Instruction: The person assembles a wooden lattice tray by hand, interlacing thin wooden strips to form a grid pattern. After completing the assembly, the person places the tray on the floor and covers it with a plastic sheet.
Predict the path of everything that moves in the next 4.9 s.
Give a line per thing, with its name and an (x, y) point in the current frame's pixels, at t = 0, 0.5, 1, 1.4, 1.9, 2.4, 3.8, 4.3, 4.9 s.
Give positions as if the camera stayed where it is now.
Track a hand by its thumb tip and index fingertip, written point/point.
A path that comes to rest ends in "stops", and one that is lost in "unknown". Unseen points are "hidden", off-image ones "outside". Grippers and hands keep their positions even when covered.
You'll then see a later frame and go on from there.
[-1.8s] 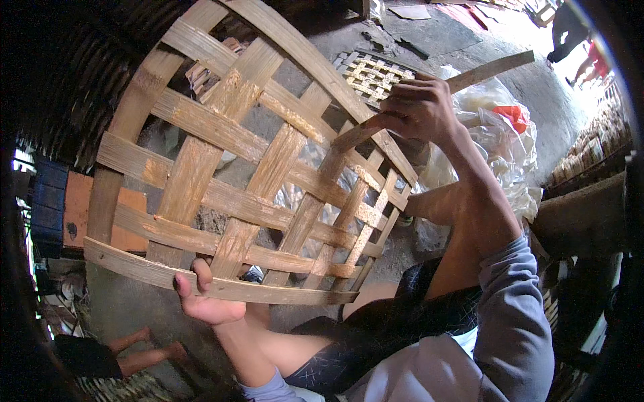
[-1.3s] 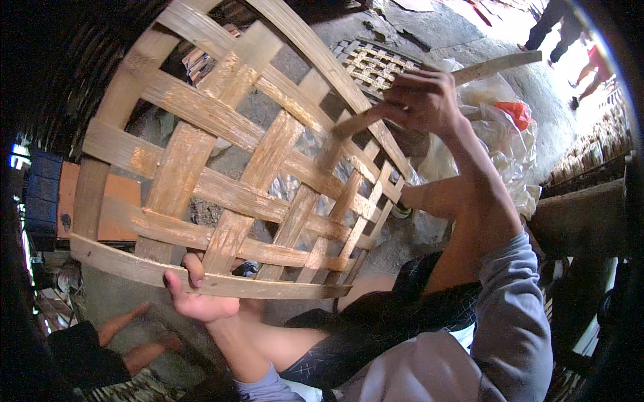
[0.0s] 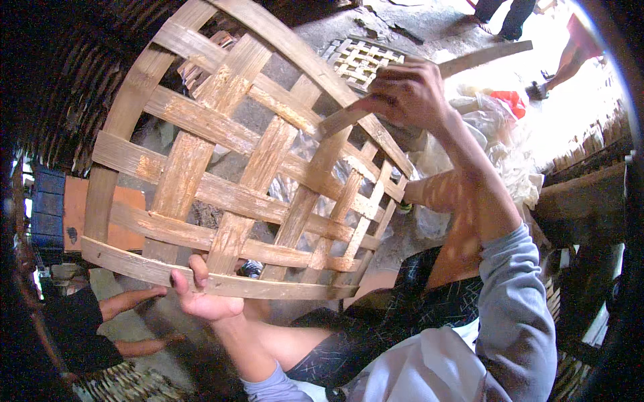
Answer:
woven wooden lattice tray: (257, 176) (245, 176) (237, 169) (242, 167) (237, 166) (240, 165) (242, 172) stops
thin flat wooden strip: (433, 74) (448, 119) (436, 124) (419, 124) (414, 129) (425, 129) (449, 116) (442, 109) (442, 114)
left hand: (164, 270)/(195, 283) (160, 283)/(188, 292) (166, 283)/(193, 290) (172, 279)/(199, 284) (171, 282)/(199, 287) (174, 283)/(203, 287) (162, 282)/(188, 292) stops
right hand: (360, 116)/(370, 106) (397, 103)/(398, 96) (378, 115)/(386, 108) (357, 112)/(364, 106) (355, 117)/(362, 115) (363, 115)/(374, 112) (395, 112)/(400, 106) (386, 131)/(395, 122) (388, 123)/(394, 114)

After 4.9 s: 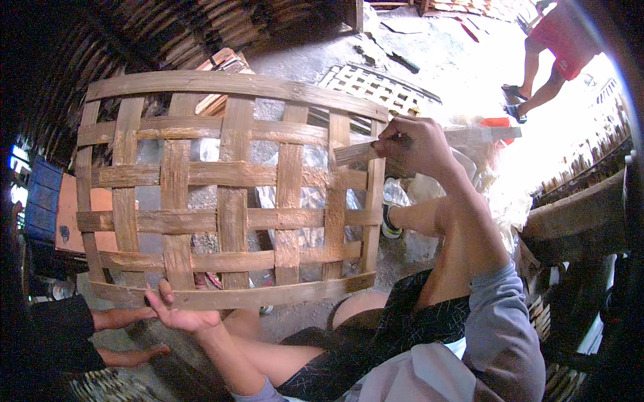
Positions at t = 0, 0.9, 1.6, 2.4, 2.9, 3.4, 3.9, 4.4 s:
thin flat wooden strip: (433, 139) (422, 148) (426, 145) (417, 139) (422, 143) (430, 145) (428, 142) (410, 169)
left hand: (146, 291)/(168, 300) (157, 291)/(182, 295) (157, 290)/(183, 298) (158, 284)/(183, 292) (152, 290)/(177, 297) (155, 292)/(178, 297) (149, 295)/(173, 302) (151, 280)/(170, 283)
right hand: (380, 146)/(386, 138) (354, 146)/(363, 141) (361, 144)/(366, 139) (355, 143)/(360, 139) (363, 143)/(371, 138) (368, 144)/(374, 140) (368, 152)/(373, 144) (348, 151)/(344, 138)

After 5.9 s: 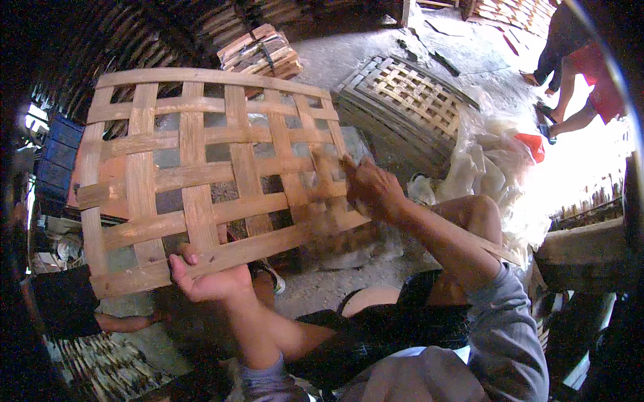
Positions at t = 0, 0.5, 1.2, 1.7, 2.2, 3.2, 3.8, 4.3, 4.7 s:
woven wooden lattice tray: (221, 173) (216, 172) (218, 171) (210, 176) (225, 170) (285, 166) (285, 151) (280, 152) (295, 154)
thin flat wooden strip: (428, 213) (425, 219) (426, 212) (428, 232) (439, 163) (469, 150) (465, 148) (421, 179) (437, 169)
left hand: (169, 258)/(194, 262) (167, 264)/(191, 264) (168, 261)/(191, 265) (162, 265)/(186, 269) (186, 244)/(198, 214) (241, 200)/(253, 207) (215, 209)/(226, 185) (180, 204)/(185, 185) (167, 225)/(169, 203)
right hand: (348, 192)/(347, 166) (356, 191)/(345, 170) (358, 192)/(348, 172) (361, 216)/(348, 197) (389, 175)/(391, 164) (410, 156)/(414, 151) (415, 139)/(417, 132) (336, 153)/(346, 141) (375, 117)/(397, 97)

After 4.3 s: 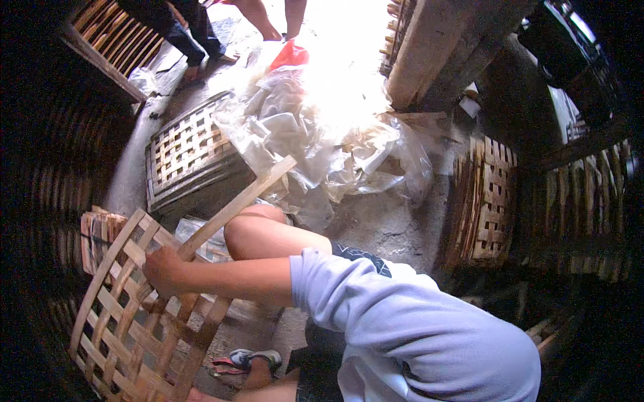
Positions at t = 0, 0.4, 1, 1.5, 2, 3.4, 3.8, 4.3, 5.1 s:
woven wooden lattice tray: (146, 317) (147, 313) (149, 245) (198, 209) (199, 243) (199, 255) (178, 235) (181, 211) (217, 218)
thin flat wooden strip: (223, 216) (213, 206) hidden hidden hidden hidden hidden hidden (163, 157)
white sack: outside outside outside outside outside (370, 397) (388, 397) (396, 392) (386, 381)
left hand: (153, 391)/(147, 379) outside/(154, 395) (174, 285)/(168, 280) (200, 318)/(186, 309) outside (360, 328)/(360, 329) (383, 323)/(382, 327) (412, 308)/(404, 324) (405, 301)/(409, 312)
right hand: (162, 283)/(158, 268) (142, 247)/(140, 212) (149, 157)/(131, 138) (136, 170)/(114, 153) (129, 231)/(106, 214) (129, 242)/(109, 226) (110, 234)/(93, 225) (115, 201)/(99, 196) (167, 163)/(143, 159)

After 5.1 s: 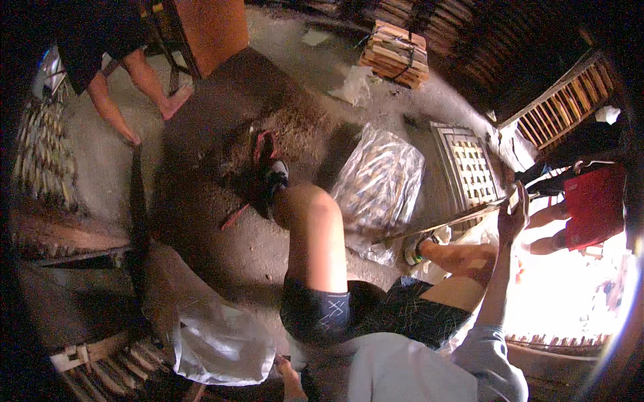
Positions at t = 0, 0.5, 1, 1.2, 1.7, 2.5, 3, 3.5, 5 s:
woven wooden lattice tray: (453, 221) (464, 212) (445, 228) (438, 232) (435, 221) (457, 217) (490, 202) (477, 168) (378, 110)
thin flat wooden strip: (515, 199) (513, 220) hidden hidden hidden hidden (537, 180) (525, 165) (464, 205)
white sack: (213, 332) (147, 342) stops
wooden-handled tool: hidden hidden (149, 227) (157, 237) (164, 283) (164, 303) hidden hidden hidden
left hand: (289, 349)/(272, 350) (245, 294)/(234, 291) (178, 238)/(178, 227) (163, 241)/(170, 226) (158, 284)/(182, 268) (153, 282)/(160, 277) (197, 172)/(192, 159) (434, 183)/(426, 178) (309, 104)/(309, 108)
right hand: (508, 198)/(520, 182) (497, 198)/(510, 178) (505, 214)/(520, 203) (505, 209)/(516, 198) (493, 191)/(503, 178) (503, 195)/(515, 182) (537, 178)/(545, 153) (517, 161)/(537, 144) (428, 151)/(436, 149)

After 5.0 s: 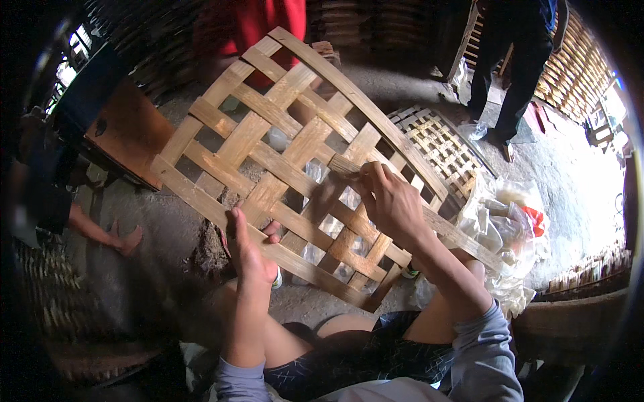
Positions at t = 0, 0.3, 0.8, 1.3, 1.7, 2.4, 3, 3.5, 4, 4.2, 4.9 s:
woven wooden lattice tray: (297, 171) (289, 156) (313, 154) (307, 140) (338, 116) (355, 144) (334, 107) (324, 140) (328, 175) (330, 166) (371, 256)
thin flat wooden strip: (423, 213) (434, 214) (447, 214) (462, 187) (473, 184) (491, 178) (485, 161) (455, 177) (462, 174) (446, 175) (449, 189)
left hand: (231, 208)/(242, 201) (223, 205)/(231, 195) (270, 192)/(278, 186) (231, 191)/(244, 181) (160, 156)/(145, 151) (183, 140)/(164, 142) (270, 180)/(275, 183) (254, 189)/(264, 200) (261, 202)/(261, 203) (252, 209)/(252, 207) (300, 269)/(281, 249)
right hand: (359, 184)/(369, 173) (375, 184)/(382, 178) (385, 167)/(386, 153) (421, 154)/(434, 129) (457, 143)/(459, 129) (456, 146)/(478, 135) (459, 151)/(463, 140) (433, 165)/(432, 156) (444, 162)/(442, 156) (430, 178)/(426, 163) (422, 193)/(422, 177)

